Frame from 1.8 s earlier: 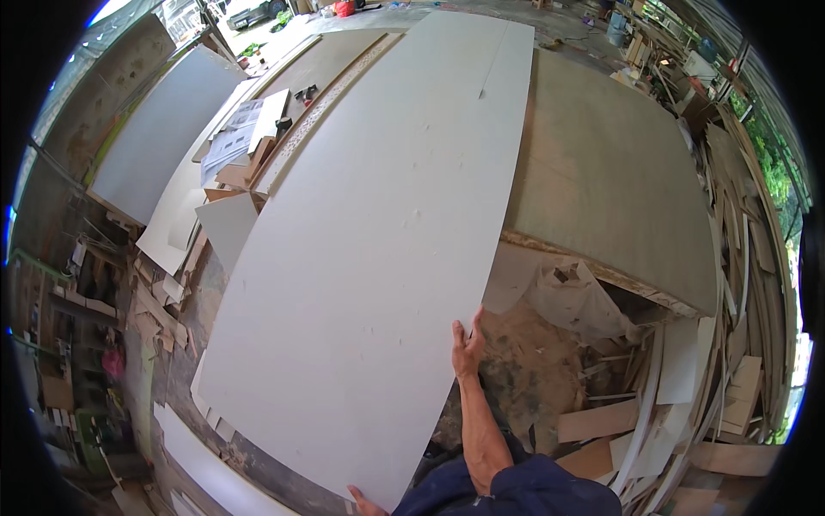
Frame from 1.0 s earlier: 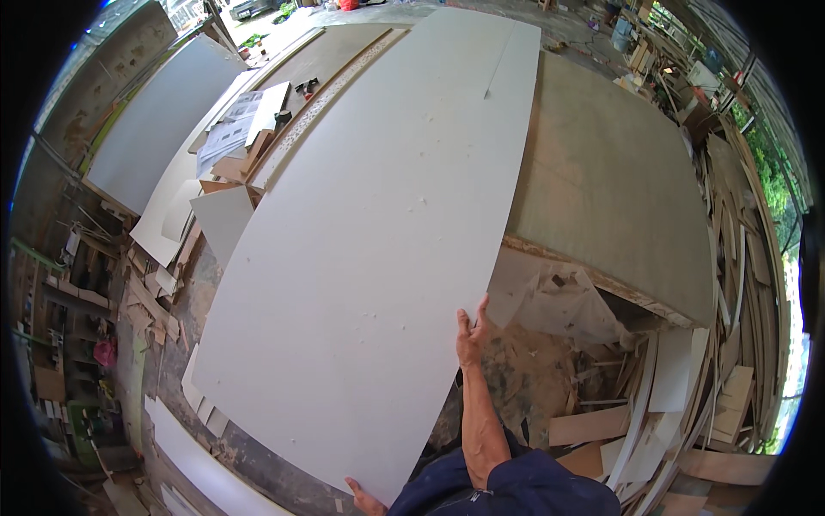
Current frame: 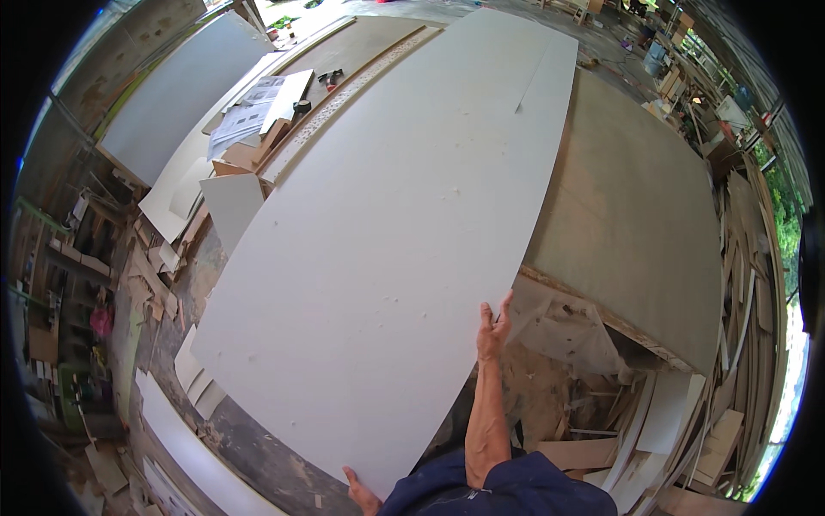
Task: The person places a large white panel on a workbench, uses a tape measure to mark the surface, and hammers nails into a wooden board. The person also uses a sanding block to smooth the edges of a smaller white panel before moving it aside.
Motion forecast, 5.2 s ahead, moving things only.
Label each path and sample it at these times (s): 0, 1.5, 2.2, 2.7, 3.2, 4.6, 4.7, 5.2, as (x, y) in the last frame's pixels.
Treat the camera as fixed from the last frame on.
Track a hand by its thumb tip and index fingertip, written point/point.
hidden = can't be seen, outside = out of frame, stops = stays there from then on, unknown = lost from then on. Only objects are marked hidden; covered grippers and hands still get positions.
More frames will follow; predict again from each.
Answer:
large white panel: (400, 213) (414, 204) (424, 187) (429, 179) (428, 172) (444, 158) (445, 155) (443, 150)
left hand: (342, 468)/(359, 459) (347, 453)/(363, 440) (353, 440)/(371, 429) (362, 426)/(378, 413) (369, 408)/(386, 393) unknown
right hand: (485, 303)/(507, 290) (474, 324)/(497, 310) (481, 304)/(506, 292) (490, 287)/(510, 277) (497, 266)/(517, 256) (484, 289)/(507, 278) (486, 286)/(507, 276) (488, 267)/(506, 259)

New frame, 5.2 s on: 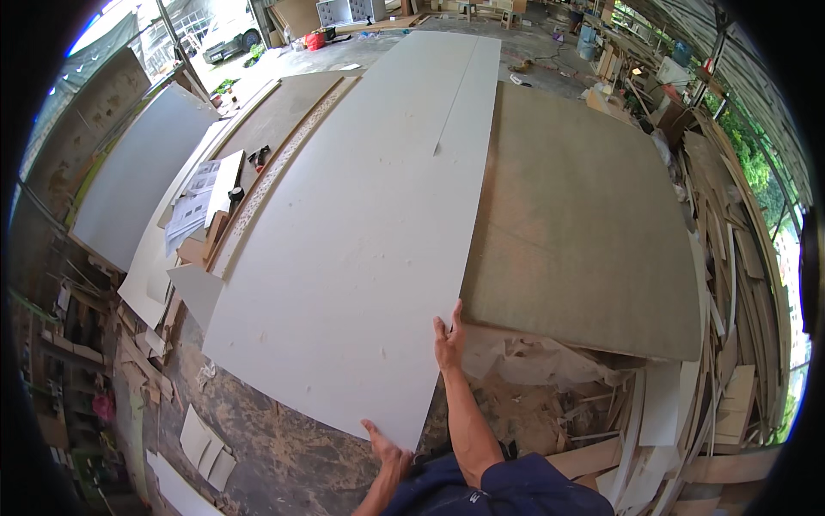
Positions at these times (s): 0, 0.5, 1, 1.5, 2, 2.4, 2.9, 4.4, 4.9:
large white panel: (370, 213) (370, 213) (374, 211) (379, 199) (389, 186) (391, 179) (380, 183) (394, 169) (395, 159)
left hand: (362, 420)/(381, 408) (362, 415)/(380, 397) (367, 413)/(386, 397) (372, 392)/(391, 380) (379, 371)/(399, 360) (382, 365)/(398, 355) (333, 359)/(327, 312) (339, 315)/(342, 276) (348, 294)/(352, 256)
right hand: (436, 319)/(456, 305) (423, 372)/(448, 351) (426, 370)/(450, 352) (432, 347)/(456, 330) (438, 324)/(461, 309) (437, 320)/(459, 304) (401, 375)/(418, 351) (423, 333)/(434, 309) (430, 308)/(442, 286)

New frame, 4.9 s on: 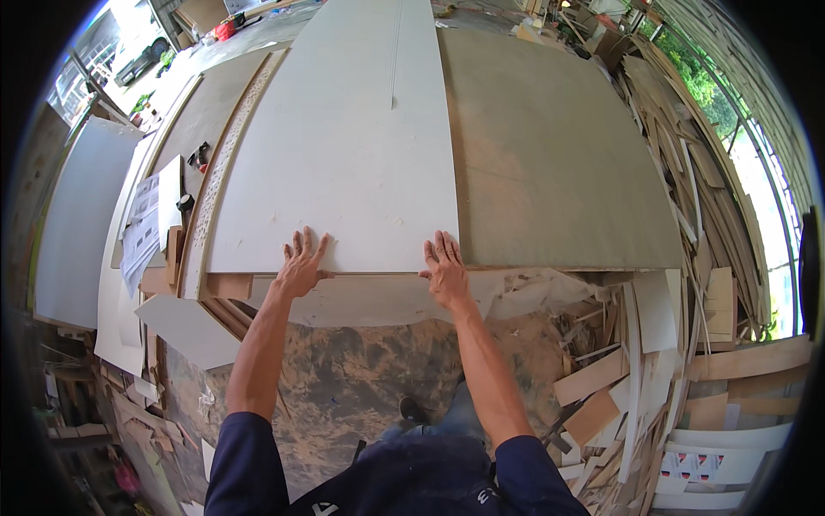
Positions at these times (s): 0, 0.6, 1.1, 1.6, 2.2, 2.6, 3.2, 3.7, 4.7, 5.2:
large white panel: (351, 123) (351, 115) (341, 113) (337, 107) (347, 106) (348, 98) (346, 90) (351, 86) (354, 80) (355, 75)
right hand: (422, 268)/(429, 242) (422, 272)/(429, 244) (428, 268)/(428, 239) (427, 258)/(429, 231) (423, 257)/(428, 230) (424, 246)/(428, 219) (426, 225)/(427, 202) (424, 225)/(428, 200) (426, 207)/(430, 182) (427, 193)/(430, 171)

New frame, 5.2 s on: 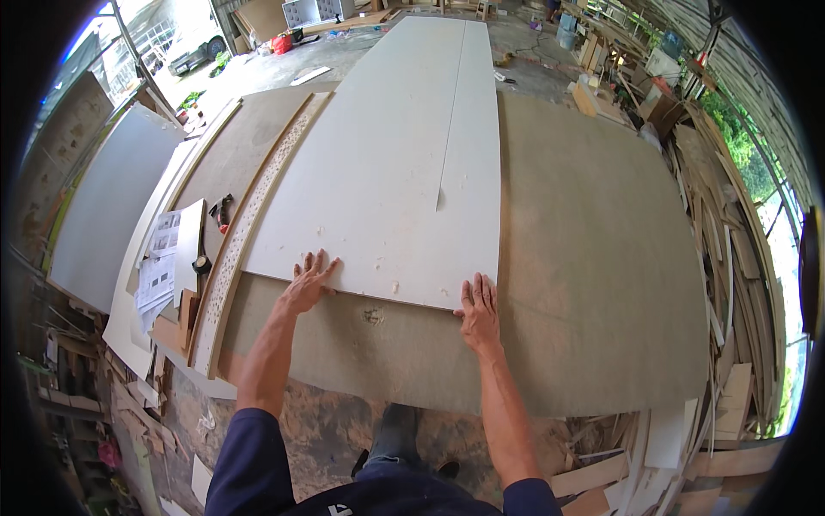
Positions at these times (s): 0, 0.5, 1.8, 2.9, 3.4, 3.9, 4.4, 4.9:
large white panel: (400, 152) (400, 149) (398, 138) (404, 122) (401, 114) (402, 108) (396, 109) (388, 85)
long narrow white panel strip: hidden hidden hidden hidden (477, 130) (480, 124) (482, 119) (482, 97)
right hand: (461, 307)/(468, 282) (458, 305)/(467, 280) (466, 266)/(472, 244) (466, 235)/(474, 213) (470, 227)/(476, 206) (469, 226)/(475, 205) (478, 207)/(485, 186) (490, 140)/(497, 131)

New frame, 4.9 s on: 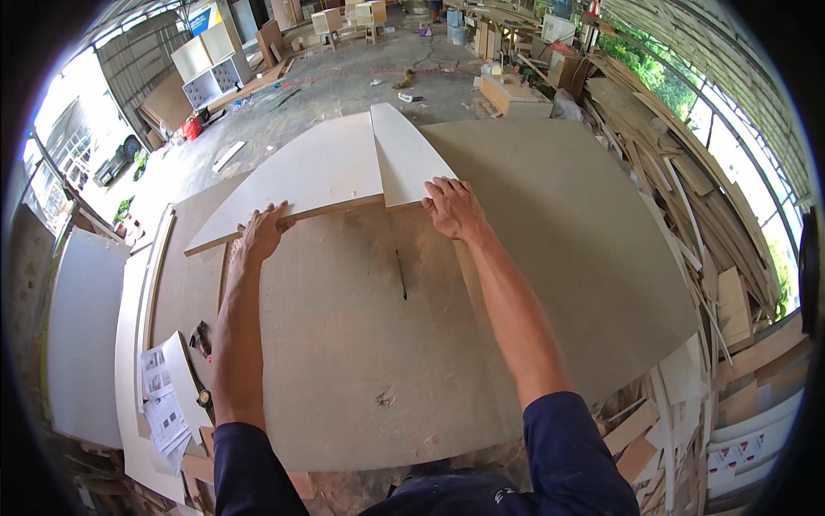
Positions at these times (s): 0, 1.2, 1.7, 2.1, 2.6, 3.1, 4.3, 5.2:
long narrow white panel strip: (406, 157) (363, 145) (441, 145) (475, 144) (508, 198) (493, 288) (546, 449) (555, 479)
left hand: (292, 220)/(284, 203) (368, 156)/(372, 167) (493, 159)/(485, 158) (556, 157)/(546, 158) (642, 261)/(624, 257) (603, 458)/(586, 448) outside outside
right hand: (427, 199)/(430, 186) (649, 346)/(663, 353) (655, 345)/(648, 355) (657, 341)/(648, 356) (661, 339)/(650, 348) (654, 327)/(645, 343) (549, 401)/(556, 411) (565, 385)/(535, 387)

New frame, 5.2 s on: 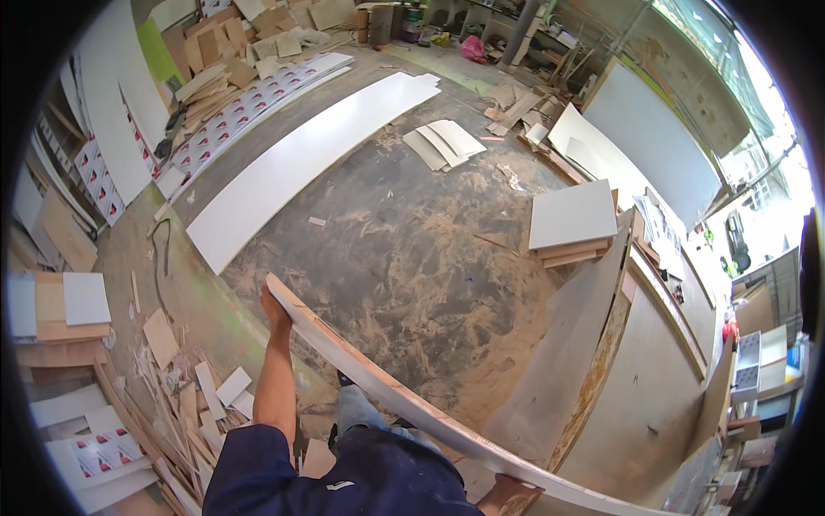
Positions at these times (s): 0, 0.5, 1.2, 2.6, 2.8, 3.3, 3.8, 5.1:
long narrow white panel strip: (432, 423) (416, 388) (398, 227) (243, 131) (243, 131) (244, 140) (259, 121) (259, 121)
left hand: (263, 282)/(277, 280) (227, 254)/(233, 250) (175, 263)/(175, 265) (111, 240)/(116, 254) (121, 224)/(125, 238) (148, 223)/(154, 228) (200, 192)/(205, 197) (339, 165)/(338, 169)
right hand: (546, 487)/(541, 468) (523, 429)/(552, 438) (420, 162)/(435, 175) (264, 128)/(268, 140) (259, 126)/(263, 136) (285, 156)/(292, 160) (300, 167)/(304, 174) (333, 249)/(330, 253)

